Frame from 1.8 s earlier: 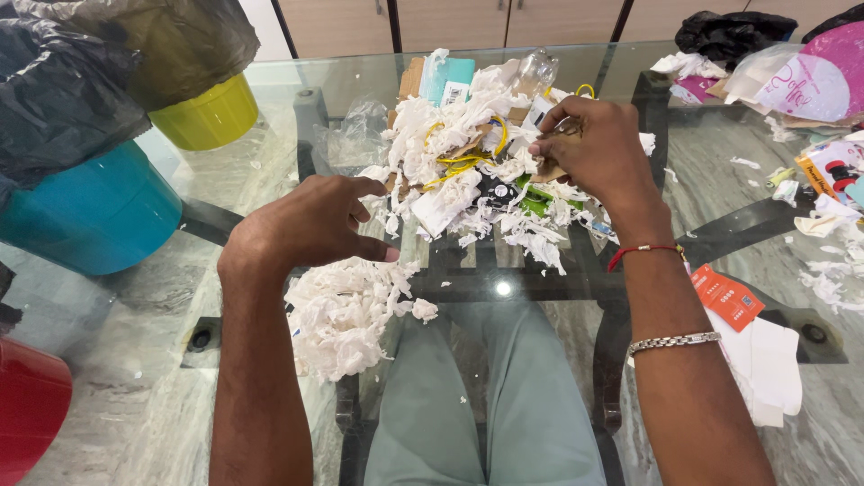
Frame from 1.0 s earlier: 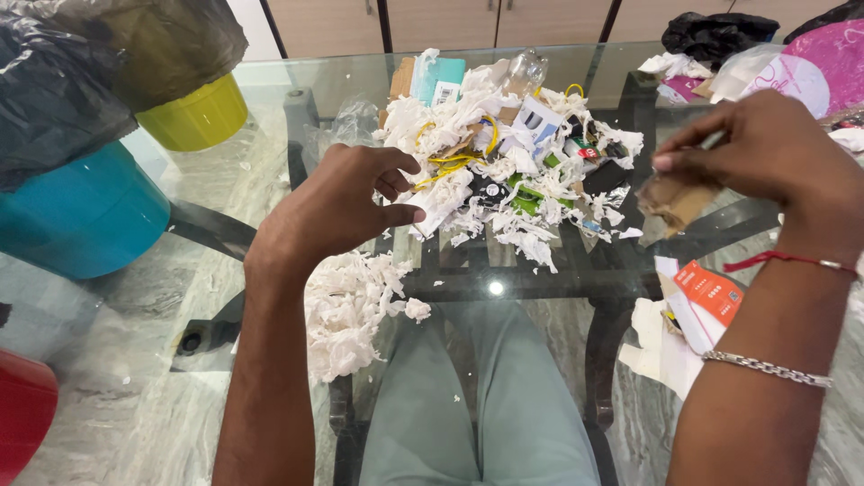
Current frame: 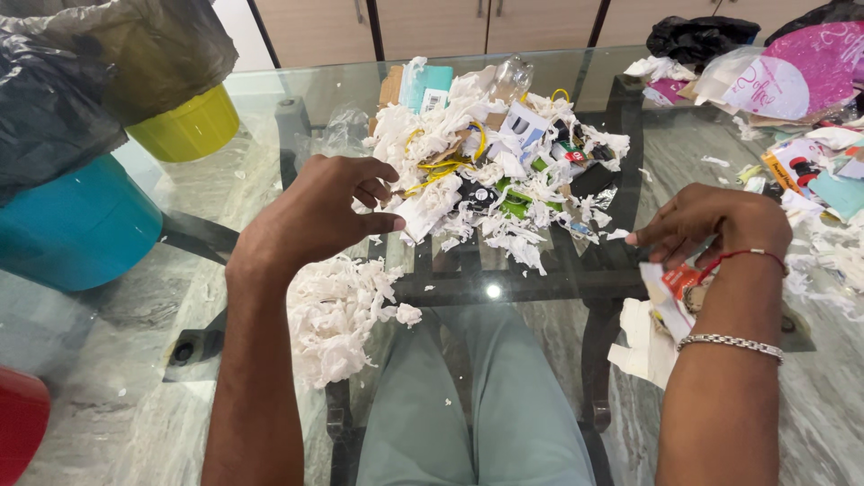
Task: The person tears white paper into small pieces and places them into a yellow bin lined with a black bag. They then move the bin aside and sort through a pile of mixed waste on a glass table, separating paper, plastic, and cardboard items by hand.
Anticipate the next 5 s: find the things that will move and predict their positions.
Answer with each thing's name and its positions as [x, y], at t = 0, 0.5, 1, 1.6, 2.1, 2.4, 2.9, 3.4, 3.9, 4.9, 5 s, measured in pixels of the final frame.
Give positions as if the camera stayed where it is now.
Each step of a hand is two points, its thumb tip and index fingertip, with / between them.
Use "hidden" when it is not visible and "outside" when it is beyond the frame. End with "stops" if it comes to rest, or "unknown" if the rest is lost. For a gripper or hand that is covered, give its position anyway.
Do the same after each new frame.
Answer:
small dark wrapper tangled with tissue: [581, 229] [578, 229] [520, 253] [507, 263] [502, 256] [515, 217] [485, 191] [407, 201] [291, 272] hidden hidden
left hand: [401, 226]/[393, 179] [399, 226]/[390, 182] [394, 229]/[385, 182] [399, 274]/[394, 238] [361, 312]/[348, 285] [382, 292]/[382, 243] [437, 189]/[425, 169] [392, 166]/[400, 155] [316, 251]/[323, 233] [383, 209]/[374, 190] [395, 181]/[392, 174]
right hand: [635, 242]/[650, 249] [584, 247]/[586, 217] [549, 264]/[556, 246] [499, 233]/[500, 231] [508, 249]/[494, 232] [526, 214]/[513, 196] [502, 186]/[487, 165] [411, 200]/[384, 167] [479, 209]/[468, 186] [474, 165]/[476, 145] [464, 158]/[464, 139]

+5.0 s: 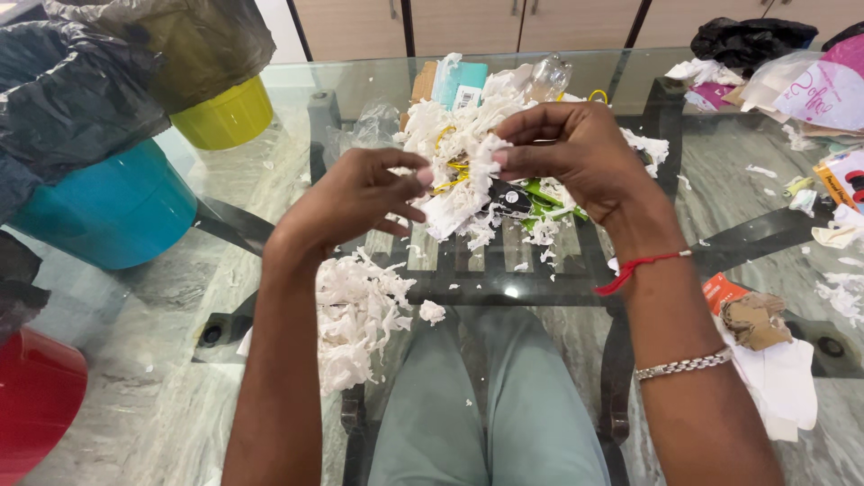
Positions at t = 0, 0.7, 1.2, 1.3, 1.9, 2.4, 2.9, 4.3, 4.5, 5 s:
white rectangular card: [454, 209] [454, 209] [454, 209] [454, 209] [454, 209] [454, 209] [454, 209] [449, 172] [459, 143] [478, 180]
small white tissue scrap: [486, 159] [365, 268] hidden hidden hidden hidden hidden hidden hidden hidden
small white tissue wad: hidden hidden hidden hidden hidden [472, 156] [428, 179] hidden hidden hidden
left hand: [433, 177]/[428, 170] [349, 272]/[362, 246] [362, 302]/[368, 227] [373, 301]/[379, 223] [405, 262]/[395, 199] [442, 179]/[421, 161] [426, 176]/[422, 168] [378, 259]/[358, 202] [379, 258]/[359, 202] [387, 260]/[362, 204]
right hand: [504, 157]/[504, 137] [482, 207]/[466, 184] [491, 198]/[483, 191] [480, 211]/[477, 193] [473, 220]/[475, 205] [486, 152]/[491, 144] [470, 168]/[459, 162] [468, 156]/[476, 153] [484, 135]/[499, 131] [504, 175]/[507, 165]

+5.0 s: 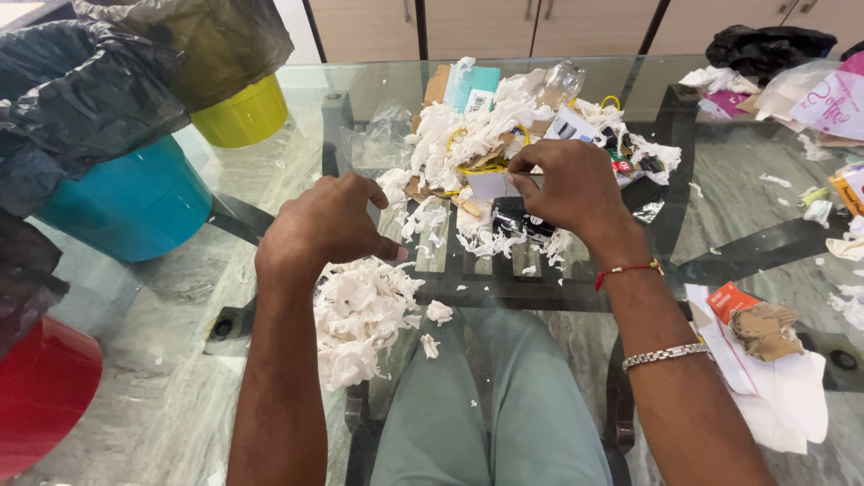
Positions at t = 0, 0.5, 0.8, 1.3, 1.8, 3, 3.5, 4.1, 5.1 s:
white rectangular card: [494, 186] [499, 187] [545, 157] [732, 259] [718, 309] stops
clump of white tissue shreds: [482, 238] [482, 238] [482, 238] [482, 238] [482, 238] [474, 246] [440, 242] [413, 232] [387, 243]
left hand: [399, 262]/[376, 207] [447, 229]/[443, 164] [472, 210]/[477, 198] [457, 272]/[451, 224] [443, 262]/[434, 211] [422, 258]/[407, 209] [417, 205]/[424, 193] [352, 198]/[361, 189] [353, 239]/[347, 239]
right hand: [516, 182]/[519, 173] [509, 180]/[509, 160] [537, 127]/[542, 104] [701, 221]/[703, 206] [686, 263]/[703, 249] [503, 265]/[489, 243] [477, 288]/[449, 222] [414, 239]/[414, 206] [411, 251]/[393, 233]

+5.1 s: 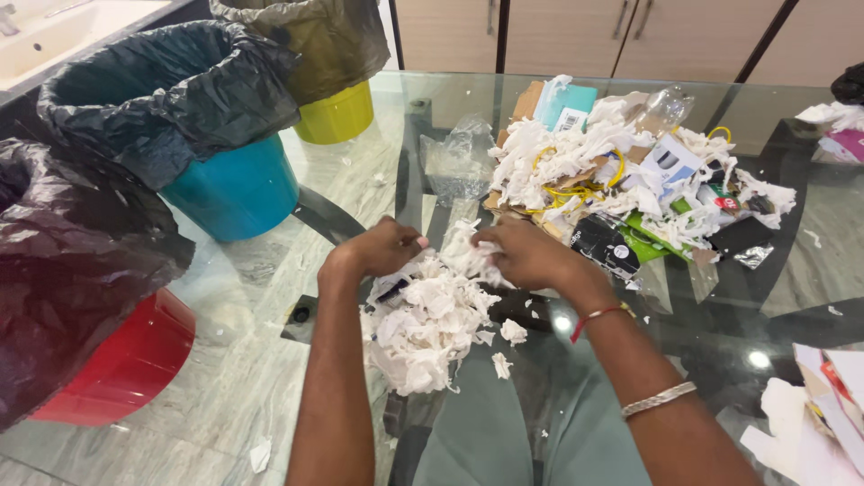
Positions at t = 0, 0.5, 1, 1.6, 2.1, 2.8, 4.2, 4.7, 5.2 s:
black packet with white logo: [605, 246] [605, 246] [605, 246] [605, 246] [605, 246] [605, 246] [605, 246] [607, 245] [644, 259]
clump of white tissue shreds: [468, 252] [455, 256] [467, 231] [424, 290] hidden hidden hidden hidden hidden
heap of shredded white tissue: [424, 324] [424, 324] [424, 324] [424, 324] [427, 329] [435, 327] [439, 327] stops
left hand: [426, 243]/[419, 242] [399, 243]/[402, 264] [425, 252]/[405, 205] [408, 299]/[422, 270] [430, 282]/[425, 237] [440, 288]/[428, 247] [437, 284]/[437, 249] [428, 256]/[415, 230] [401, 241]/[391, 233]
right hand: [486, 263]/[469, 242] [498, 286]/[488, 270] [448, 247]/[465, 225] [457, 245]/[474, 202] [466, 239]/[472, 212] [483, 279]/[489, 265] [500, 303]/[503, 276] [600, 271]/[623, 229] [605, 254]/[601, 240]

